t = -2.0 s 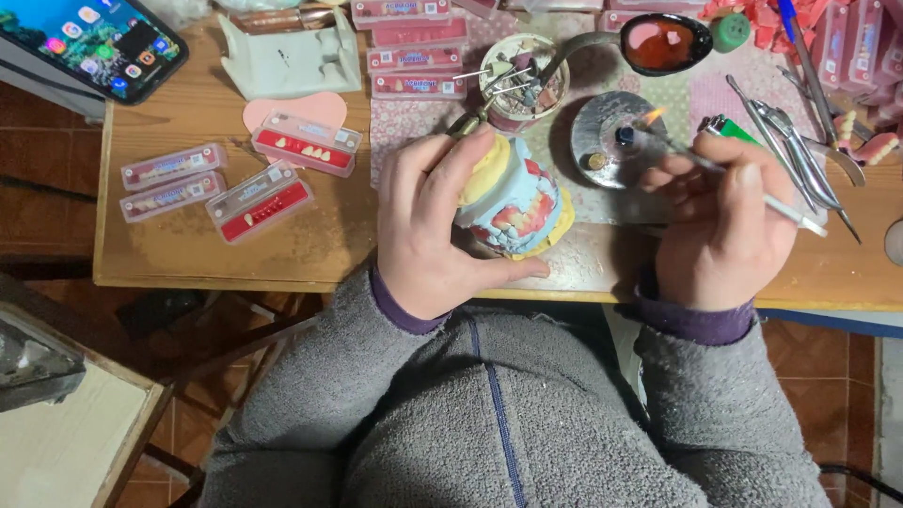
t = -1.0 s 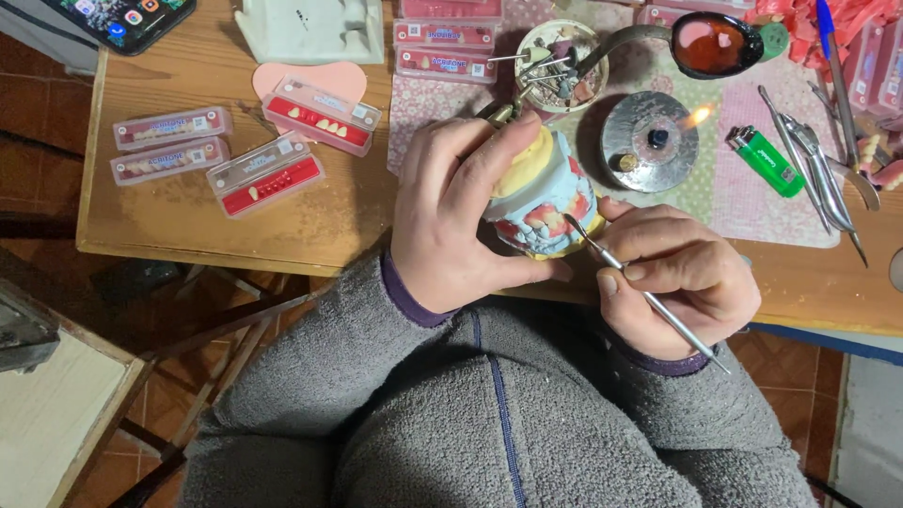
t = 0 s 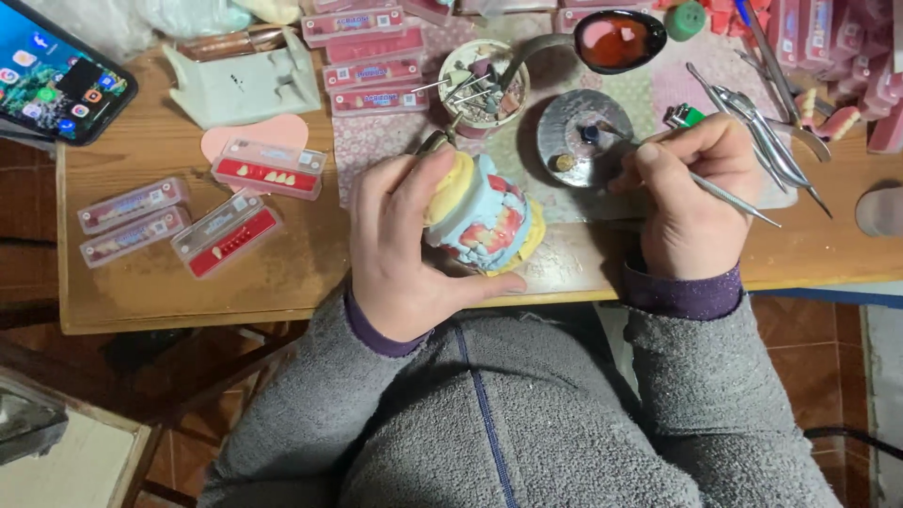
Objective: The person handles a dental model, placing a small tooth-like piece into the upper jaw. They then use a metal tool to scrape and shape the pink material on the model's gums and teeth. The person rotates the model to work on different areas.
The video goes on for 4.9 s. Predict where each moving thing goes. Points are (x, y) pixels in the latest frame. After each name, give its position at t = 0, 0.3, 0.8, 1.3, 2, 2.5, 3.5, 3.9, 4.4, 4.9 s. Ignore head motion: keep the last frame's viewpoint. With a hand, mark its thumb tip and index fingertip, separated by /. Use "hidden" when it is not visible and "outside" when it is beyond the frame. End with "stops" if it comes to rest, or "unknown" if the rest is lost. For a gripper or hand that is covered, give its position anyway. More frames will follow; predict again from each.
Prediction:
metal wax carving tool: (694, 178) (691, 181) (684, 210) (595, 293) (598, 296) (602, 297) (594, 301) (592, 311) (745, 88) (743, 91)
right hand: (651, 148)/(671, 161) (648, 149)/(669, 168) (636, 176)/(667, 189) (547, 273)/(585, 275) (552, 277)/(589, 276) (553, 275)/(589, 278) (547, 280)/(583, 286) (546, 292)/(575, 301) (724, 76)/(715, 75) (747, 74)/(707, 100)

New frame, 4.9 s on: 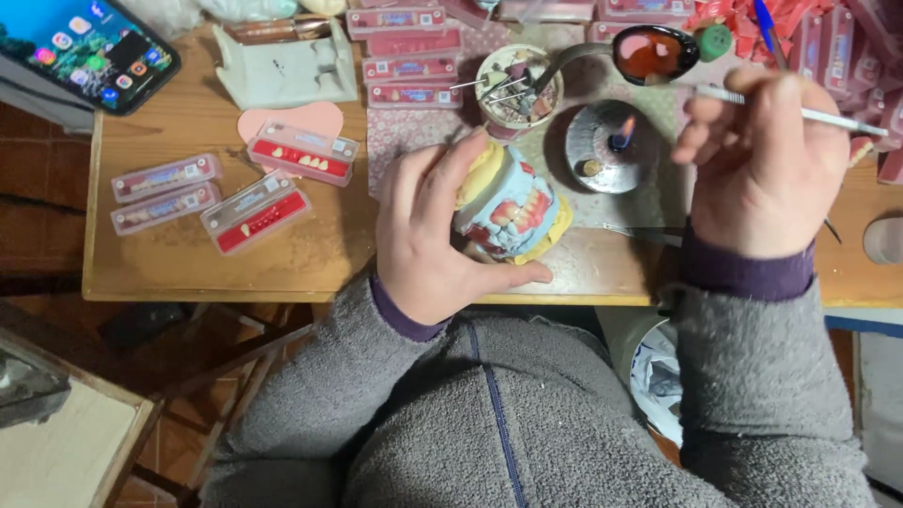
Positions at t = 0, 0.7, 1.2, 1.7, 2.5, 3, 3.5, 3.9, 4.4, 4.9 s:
metal wax carving tool: (769, 104) (640, 246) (643, 257) (649, 269) (759, 294) (774, 120) (652, 257) (631, 286) (646, 287) (645, 284)
right hand: (775, 89)/(733, 112) (649, 250)/(619, 245) (644, 266)/(620, 247) (641, 277)/(624, 256) (704, 232)/(700, 216) (782, 105)/(736, 116) (650, 261)/(626, 248) (618, 278)/(607, 262) (627, 287)/(618, 267) (623, 284)/(614, 272)

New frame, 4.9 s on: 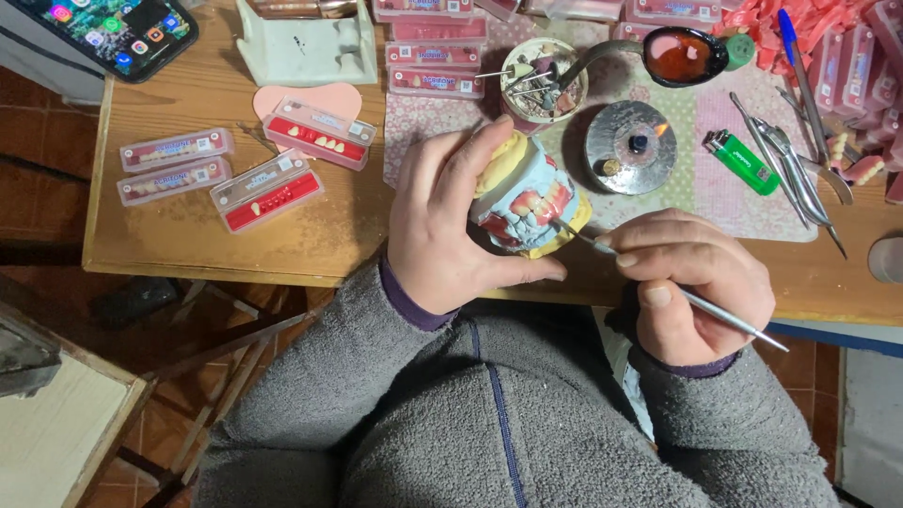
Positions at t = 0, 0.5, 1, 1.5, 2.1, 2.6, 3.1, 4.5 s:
dental model on hinged articulator: (526, 195) (529, 196) (527, 197) (533, 197) (539, 201) (498, 234) (486, 245) (489, 247)
metal wax carving tool: (667, 282) (683, 268) (678, 253) (767, 239) (816, 189) (580, 240) stops
left hand: (559, 270)/(504, 123) (562, 269)/(505, 121) (559, 273)/(505, 126) (559, 270)/(512, 125) (551, 266)/(513, 127) (507, 302)/(498, 169) (486, 307)/(497, 185) (479, 333)/(492, 187)
right hand: (646, 280)/(634, 269) (669, 269)/(646, 254) (682, 256)/(648, 238) (733, 204)/(700, 197) (805, 157)/(770, 147) (520, 293)/(573, 248) (503, 310)/(564, 256) (503, 303)/(569, 255)

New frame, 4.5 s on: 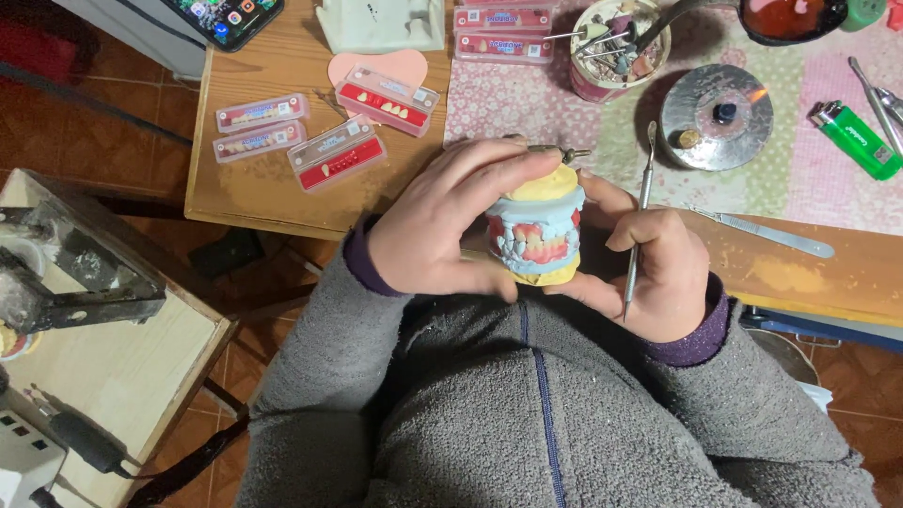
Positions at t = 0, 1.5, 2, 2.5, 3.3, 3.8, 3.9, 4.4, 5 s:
metal wax carving tool: (639, 219) (599, 186) (600, 186) (598, 194) stops
left hand: (521, 310)/(543, 159) (502, 191)/(533, 140) (508, 188)/(533, 146) stops
right hand: (550, 283)/(625, 235) (549, 216)/(562, 180) (547, 210)/(571, 181) (548, 219)/(569, 188) (545, 220)/(569, 188) (546, 218)/(571, 189) (547, 220)/(570, 187) (546, 218)/(570, 190) (542, 226)/(566, 190)

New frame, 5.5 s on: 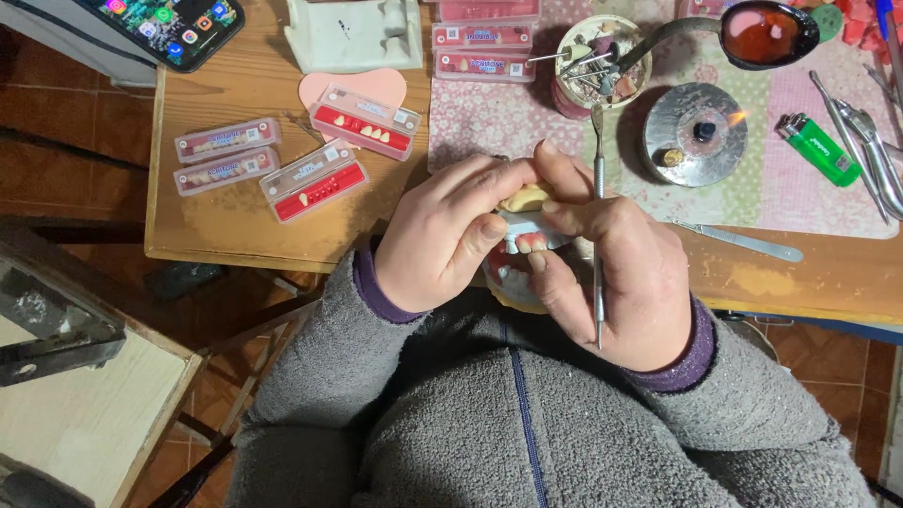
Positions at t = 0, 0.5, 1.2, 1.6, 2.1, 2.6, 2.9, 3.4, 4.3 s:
dental model on hinged articulator: (523, 237) (522, 238) (529, 235) (502, 188) (533, 193) (512, 184) (516, 192) (522, 192) (581, 299)
metal wax carving tool: (598, 226) (599, 225) (613, 263) (600, 230) (597, 240) (655, 290) (625, 338) (599, 258) (677, 292)
left hand: (512, 225)/(531, 167) (511, 223)/(531, 166) (490, 190)/(517, 129) (415, 167)/(440, 85) (483, 171)/(520, 104) (468, 106)/(505, 78) (469, 124)/(507, 93) (442, 123)/(508, 83) (549, 356)/(620, 265)
right hand: (536, 247)/(563, 222) (538, 247)/(565, 222) (534, 307)/(605, 262) (534, 285)/(590, 243) (540, 278)/(590, 252) (599, 295)/(606, 249) (590, 336)/(574, 317) (521, 298)/(579, 266) (586, 386)/(661, 305)

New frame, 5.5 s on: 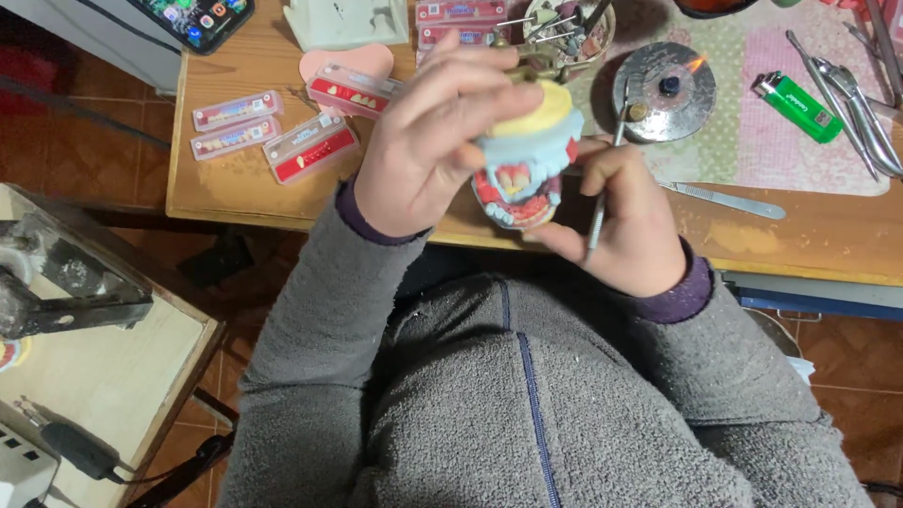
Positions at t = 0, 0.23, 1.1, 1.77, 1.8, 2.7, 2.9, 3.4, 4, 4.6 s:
dental model on hinged articulator: (525, 152) (514, 124) (495, 111) (503, 119) stops
metal wax carving tool: (608, 176) (584, 174) (579, 183) (628, 195) (649, 162) (601, 149) (598, 142) (589, 200) (590, 221) (583, 169)
left hand: (480, 173)/(533, 104) (463, 83)/(505, 37) (443, 66)/(460, 30) (522, 223)/(477, 157) (520, 223)/(477, 158) (523, 218)/(460, 140) (519, 214)/(457, 137) (516, 222)/(459, 139) (516, 227)/(463, 141) (518, 215)/(456, 139)
right hand: (531, 235)/(593, 183) (518, 220)/(566, 180) (520, 222)/(565, 183) (603, 201)/(604, 161) (637, 182)/(623, 145) (549, 174)/(540, 167) (560, 162)/(553, 172) (534, 212)/(541, 203) (534, 226)/(531, 214) (526, 197)/(536, 195)

